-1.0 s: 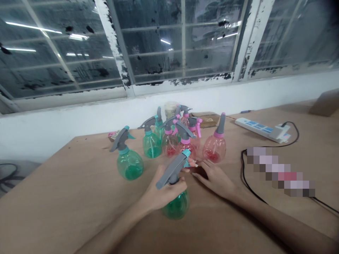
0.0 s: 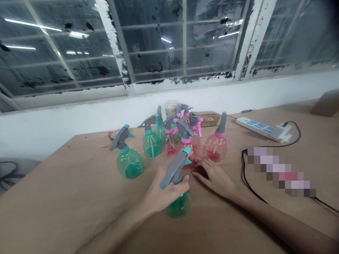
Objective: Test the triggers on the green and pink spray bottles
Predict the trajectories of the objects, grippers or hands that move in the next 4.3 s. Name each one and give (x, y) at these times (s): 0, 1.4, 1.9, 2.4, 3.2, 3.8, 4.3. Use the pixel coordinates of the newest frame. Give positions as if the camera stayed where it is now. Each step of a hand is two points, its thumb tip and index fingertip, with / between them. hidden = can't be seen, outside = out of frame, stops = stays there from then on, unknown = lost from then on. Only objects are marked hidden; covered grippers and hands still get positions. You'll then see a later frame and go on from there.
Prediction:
green spray bottle: (177, 192) (177, 193) (177, 190) (177, 190) (178, 193) (173, 180) (155, 156)
left hand: (187, 177)/(183, 177) (192, 177)/(188, 176) (188, 176)/(185, 171) (185, 175)/(188, 166) (192, 176)/(190, 173) (181, 162)/(175, 151) (162, 146)/(155, 141)
right hand: (196, 173)/(195, 169) (197, 173)/(196, 169) (196, 173)/(196, 169) (196, 173)/(196, 169) (197, 173)/(196, 170) (196, 172)/(196, 169) (196, 170)/(197, 161)

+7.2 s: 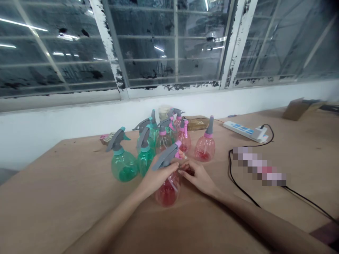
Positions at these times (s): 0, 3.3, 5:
left hand: (179, 163)/(180, 163) (186, 159)/(183, 160) (187, 160)/(185, 158)

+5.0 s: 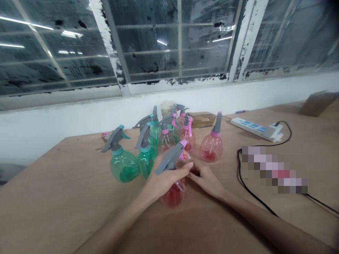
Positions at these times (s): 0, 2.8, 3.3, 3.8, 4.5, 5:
pink spray bottle: (172, 181) hidden hidden (172, 175) (178, 167) (177, 151)
right hand: (187, 172)/(187, 170) (187, 174)/(186, 170) (187, 174)/(187, 171) (188, 171)/(188, 167) (215, 142)/(219, 139) (206, 146)/(214, 136)

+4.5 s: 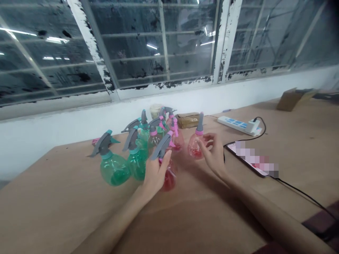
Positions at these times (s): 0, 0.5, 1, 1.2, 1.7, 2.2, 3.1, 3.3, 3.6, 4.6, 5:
pink spray bottle: (166, 167) (165, 152) (163, 150) stops
pink spray bottle: (198, 141) (197, 140) (204, 160) (192, 184) (148, 220) (147, 211) (156, 204) stops
left hand: (168, 153)/(171, 152) (171, 141)/(163, 132) (168, 189)/(158, 167) (178, 198)/(162, 166) (153, 197)/(152, 179) (150, 187)/(153, 171) (163, 183)/(164, 171) (167, 182)/(164, 179) (165, 179)/(166, 173) unknown
right hand: (199, 140)/(203, 137) (192, 145)/(200, 135) (197, 169)/(205, 153) (183, 202)/(189, 176) outside/(149, 204) (191, 218)/(179, 180) (167, 187)/(167, 188) (167, 183)/(169, 185) (171, 177)/(172, 180) (177, 182)/(178, 158) (177, 182)/(178, 158)

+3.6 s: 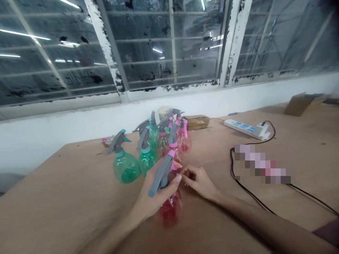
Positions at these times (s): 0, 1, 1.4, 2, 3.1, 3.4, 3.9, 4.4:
right hand: (180, 176)/(182, 179) (185, 182)/(186, 159) (186, 182)/(186, 159) unknown

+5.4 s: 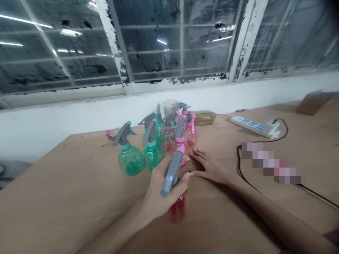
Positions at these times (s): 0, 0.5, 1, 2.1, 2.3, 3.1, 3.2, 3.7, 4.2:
pink spray bottle: (175, 196) (175, 196) (175, 194) (175, 195) (175, 195) (212, 164) (215, 156) (208, 144) (209, 139)
left hand: (188, 175)/(189, 160) (187, 174)/(187, 166) (186, 173)/(186, 164) (187, 175)/(188, 162) (188, 175)/(188, 158) (225, 142)/(218, 134) (228, 138)/(221, 132) (209, 157)/(207, 142) (190, 177)/(192, 171)

